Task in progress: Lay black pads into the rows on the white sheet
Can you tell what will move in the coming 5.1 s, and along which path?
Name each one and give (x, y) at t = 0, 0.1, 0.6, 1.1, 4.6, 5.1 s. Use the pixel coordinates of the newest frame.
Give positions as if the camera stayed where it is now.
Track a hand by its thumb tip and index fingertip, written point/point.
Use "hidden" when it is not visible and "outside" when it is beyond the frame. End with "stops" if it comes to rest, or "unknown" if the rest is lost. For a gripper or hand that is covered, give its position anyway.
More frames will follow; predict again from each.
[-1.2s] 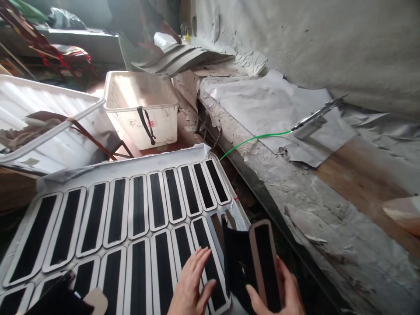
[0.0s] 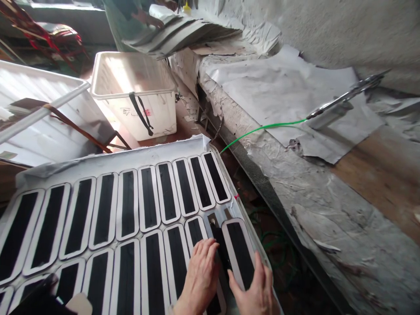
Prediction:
black pad with pale rim: (238, 253) (237, 249) (223, 239) (218, 236) (220, 239) (220, 239)
left hand: (210, 262)/(220, 246) (209, 260)/(217, 242) (204, 244)/(210, 229) (204, 242)/(210, 228) unknown
right hand: (234, 264)/(259, 251) (232, 260)/(254, 248) (222, 256)/(236, 235) (224, 250)/(230, 234) unknown

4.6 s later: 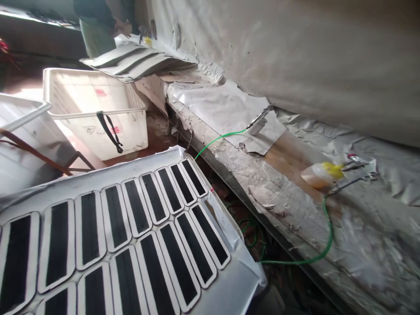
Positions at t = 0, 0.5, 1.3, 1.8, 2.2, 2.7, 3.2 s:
black pad with pale rim: hidden hidden (233, 202) (231, 207) (221, 213) (217, 214) (217, 212)

